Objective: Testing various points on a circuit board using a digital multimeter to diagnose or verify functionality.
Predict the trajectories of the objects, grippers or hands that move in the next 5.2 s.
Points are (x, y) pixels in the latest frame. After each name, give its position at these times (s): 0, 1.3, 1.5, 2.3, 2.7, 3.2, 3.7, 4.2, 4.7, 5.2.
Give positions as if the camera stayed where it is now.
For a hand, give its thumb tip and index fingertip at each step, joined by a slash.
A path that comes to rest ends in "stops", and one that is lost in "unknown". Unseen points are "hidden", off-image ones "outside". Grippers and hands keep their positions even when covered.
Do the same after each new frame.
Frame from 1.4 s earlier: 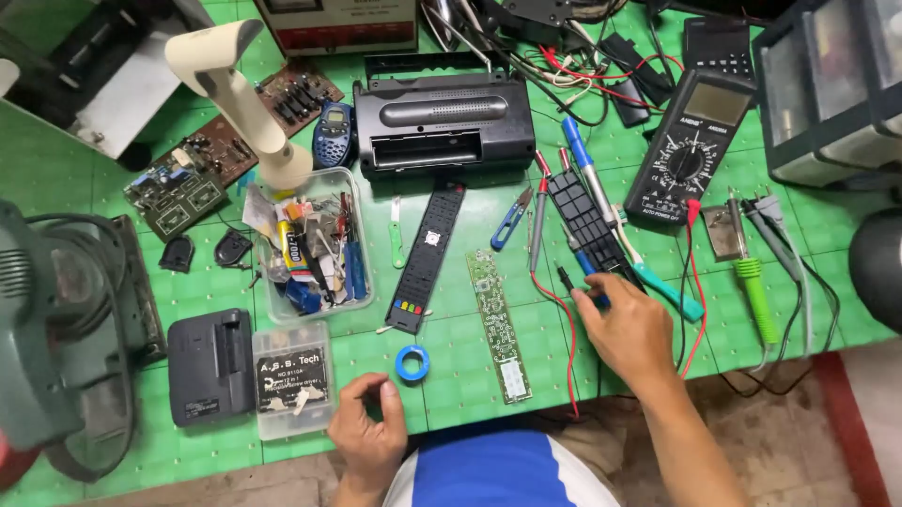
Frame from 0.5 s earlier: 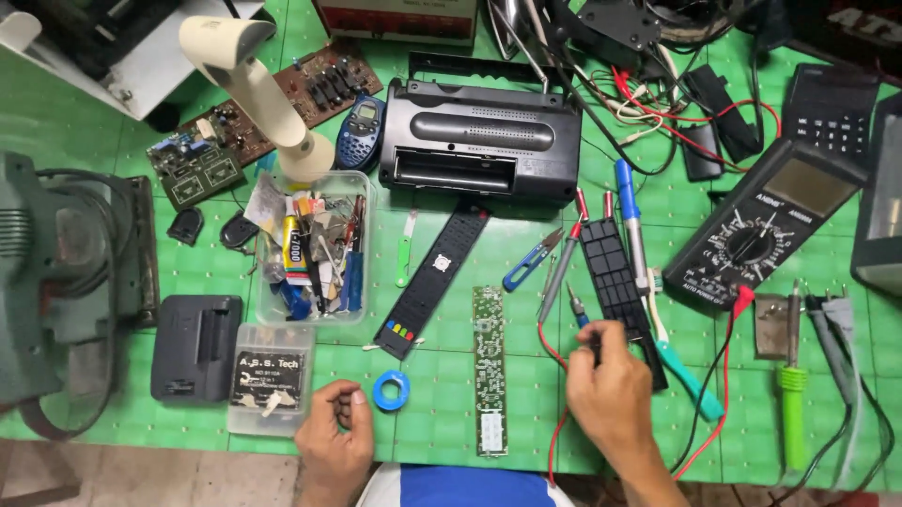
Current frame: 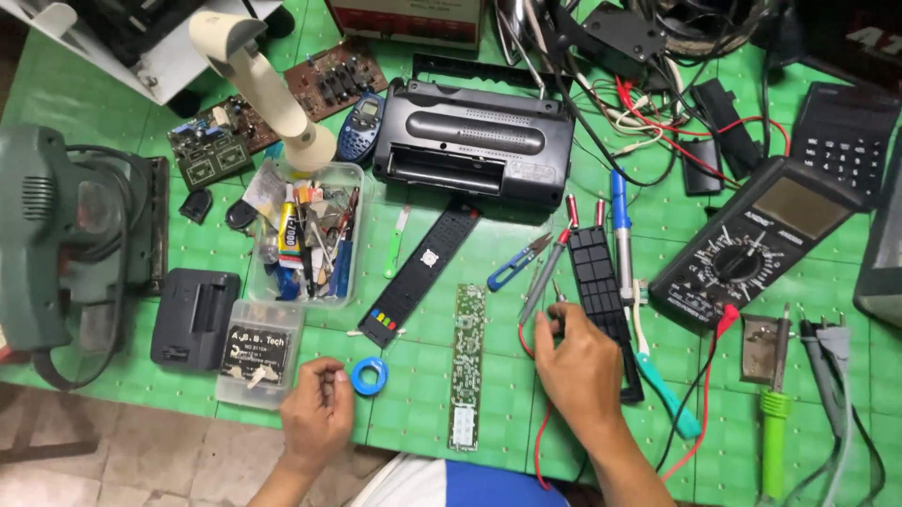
grey test probe with red tip and lead: (543, 279) (554, 269) (541, 280) (486, 365) (484, 371) (493, 355) (460, 339) (447, 338) (439, 341) (436, 344)
black test probe with lead: (555, 328) (567, 302) (564, 324) (523, 417) (529, 398) (529, 366) (477, 349) (462, 328) (455, 329) (451, 332)
grey power plug: (833, 342) (833, 342) (833, 342) (833, 342) (833, 342) (833, 342) (829, 342) outside outside outside
left hand: (339, 373)/(339, 368) (342, 383)/(336, 375) (371, 400)/(361, 391) (465, 349)/(486, 339) (471, 357)/(511, 337) (501, 393)/(487, 394) (478, 372)/(478, 364) (466, 350)/(470, 348) (459, 351)/(463, 351) (455, 354)/(459, 353)
right hand: (542, 319)/(554, 313) (543, 302)/(557, 316) (532, 322)/(540, 329) (487, 411)/(492, 407) (508, 370)/(502, 383) (526, 353)/(524, 332) (835, 354)/(874, 352) outside outside outside

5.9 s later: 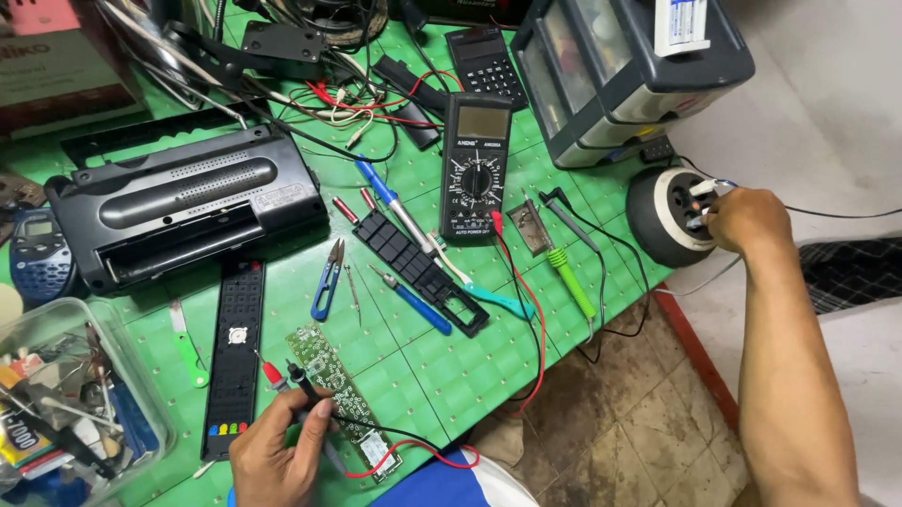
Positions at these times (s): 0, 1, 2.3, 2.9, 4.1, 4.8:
grey test probe with red tip and lead: (297, 407) (312, 404) (326, 336) (204, 407) outside (214, 498)
black test probe with lead: (307, 387) (332, 383) (420, 337) (482, 261) (536, 218) (504, 187)
grey power plug: (700, 220) hidden hidden (682, 223) stops
left hand: (323, 402)/(324, 395) (343, 409)/(342, 409) (347, 334)/(334, 305) (192, 402)/(199, 383) outside/(206, 492) (228, 485)/(237, 462)

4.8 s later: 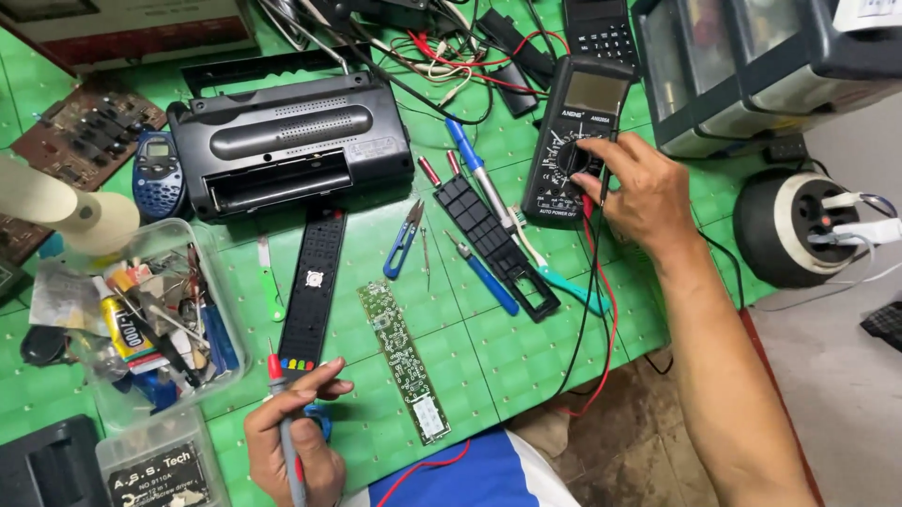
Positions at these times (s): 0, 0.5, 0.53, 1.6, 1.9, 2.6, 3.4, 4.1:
black test probe with lead: (607, 169) (620, 151) (621, 149) (603, 167) (603, 169) (606, 178) (597, 182) (589, 159)
right hand: (574, 173)/(583, 145) (573, 178)/(595, 131) (574, 178)/(597, 131) (585, 164)/(584, 145) (590, 159)/(581, 145) (574, 166)/(600, 158) (575, 155)/(596, 163) (576, 158)/(599, 155)

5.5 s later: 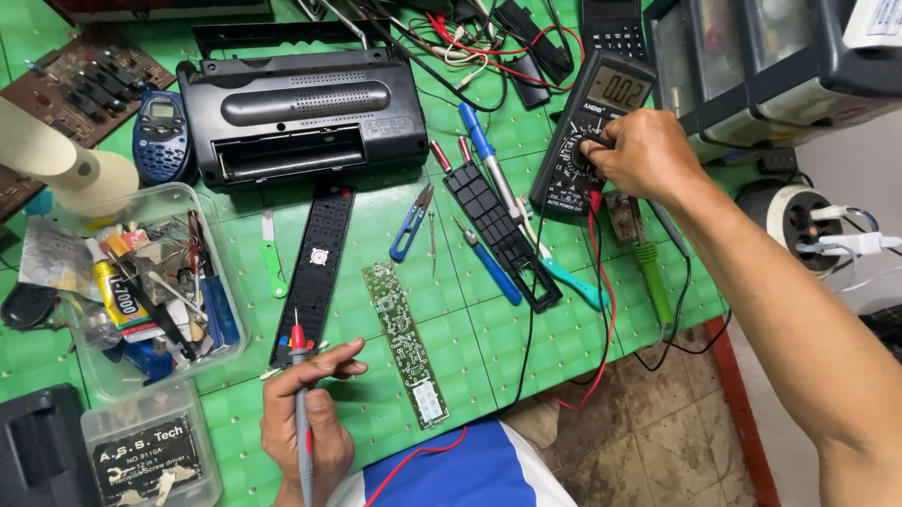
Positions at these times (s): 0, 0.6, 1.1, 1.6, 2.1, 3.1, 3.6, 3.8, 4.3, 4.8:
grey test probe with red tip and lead: (302, 403) (304, 403) (298, 412) (294, 428) (301, 445) (327, 430) (328, 401) (333, 393) (372, 399) (373, 393)
black test probe with lead: (599, 141) (599, 145) (609, 142) (460, 158) (463, 150) (511, 345) (504, 348) (497, 353) (457, 375) (465, 370)
black digital multimeter: (591, 138) (590, 138) (580, 158) stops
small red battery: (440, 155) (440, 155) (440, 155) (438, 150) (453, 133) (463, 355) (457, 358) (452, 364) (427, 393) (429, 390)
left hand: (317, 394)/(326, 376) (319, 394)/(326, 376) (313, 400)/(321, 379) (316, 425)/(321, 392) (334, 416)/(328, 403) (336, 423)/(361, 392) (337, 411)/(362, 394) (342, 413)/(371, 394) (423, 439)/(400, 385) (426, 438)/(399, 378)
right hand: (583, 147)/(604, 166) (582, 151)/(607, 164) (597, 148)/(623, 149) (444, 165)/(450, 143) (458, 154)/(446, 121) (473, 358)/(461, 329) (463, 362)/(454, 335) (456, 366)/(447, 339) (431, 389)/(420, 373) (435, 386)/(425, 361)

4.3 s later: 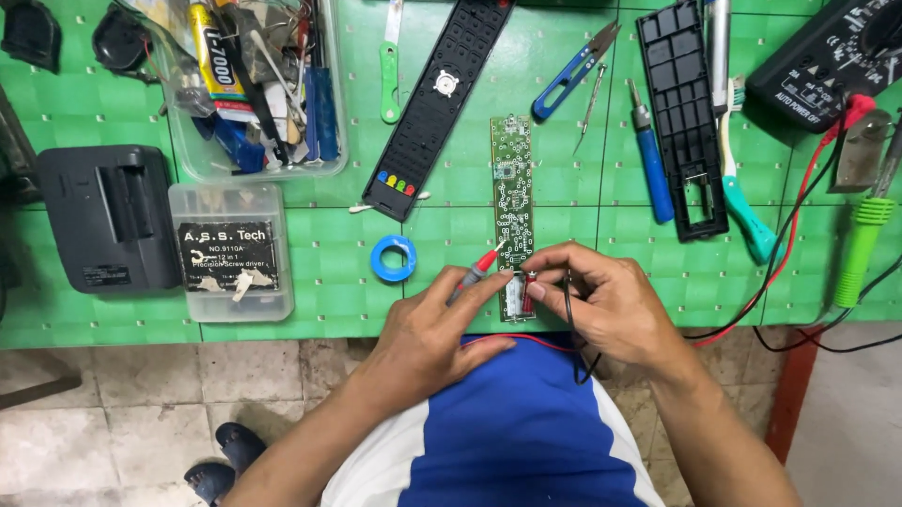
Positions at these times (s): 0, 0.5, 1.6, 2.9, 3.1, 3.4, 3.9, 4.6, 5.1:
grey test probe with red tip and lead: (471, 279) (471, 272) (473, 273) (476, 273) (486, 272) stops
black test probe with lead: (569, 284) (580, 282) (578, 282) (587, 277) (558, 287) (550, 292) (542, 292) (536, 285) (544, 290)
small red battery: (528, 293) (532, 290) (532, 292) (535, 287) (520, 293) (515, 297) (509, 291) stops
left hand: (514, 339)/(508, 275) (515, 339)/(506, 266) (515, 332)/(507, 266) (513, 331)/(506, 266) (519, 323)/(512, 266) (521, 323)/(516, 267) (518, 320)/(511, 269) stops
right hand: (533, 290)/(526, 268) (537, 288)/(534, 257) (536, 287)/(532, 265) (539, 284)/(537, 259) (522, 292)/(520, 266) (521, 300)/(515, 272) (516, 301)/(513, 272) (505, 298)/(517, 265) (513, 299)/(515, 271)

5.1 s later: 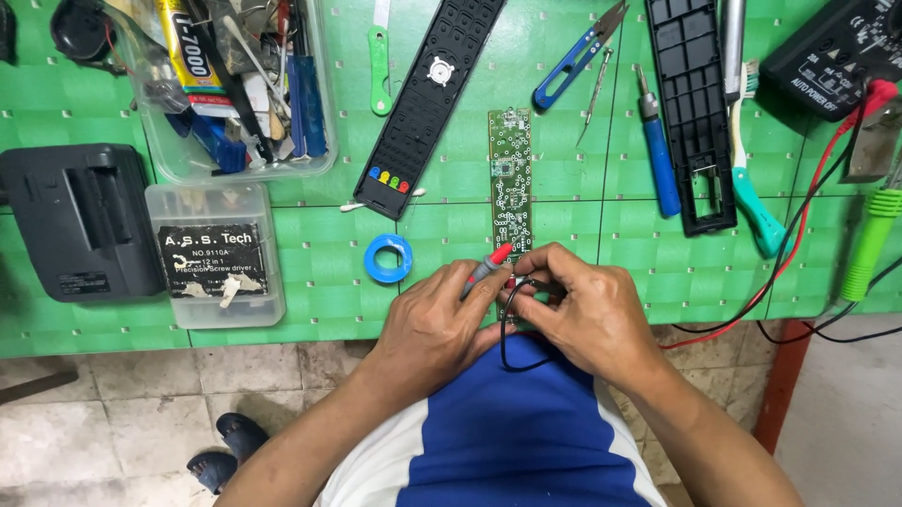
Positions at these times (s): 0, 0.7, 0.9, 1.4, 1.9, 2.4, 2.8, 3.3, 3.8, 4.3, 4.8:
black test probe with lead: (544, 289) (583, 292) (627, 265) (702, 218) (784, 100) outside (697, 58) (722, 227) (677, 244) (657, 250) (652, 251)
small red battery: hidden hidden outside outside outside outside (664, 64) (627, 239) (595, 258) (580, 262) (578, 266)
right hand: (512, 298)/(515, 269) (551, 291)/(531, 268) (593, 237)/(580, 232) (685, 162)/(654, 156) (758, 62)/(766, 52) outside outside (636, 235)/(627, 202) (601, 253)/(598, 216) (585, 257)/(583, 231) (584, 260)/(583, 237)

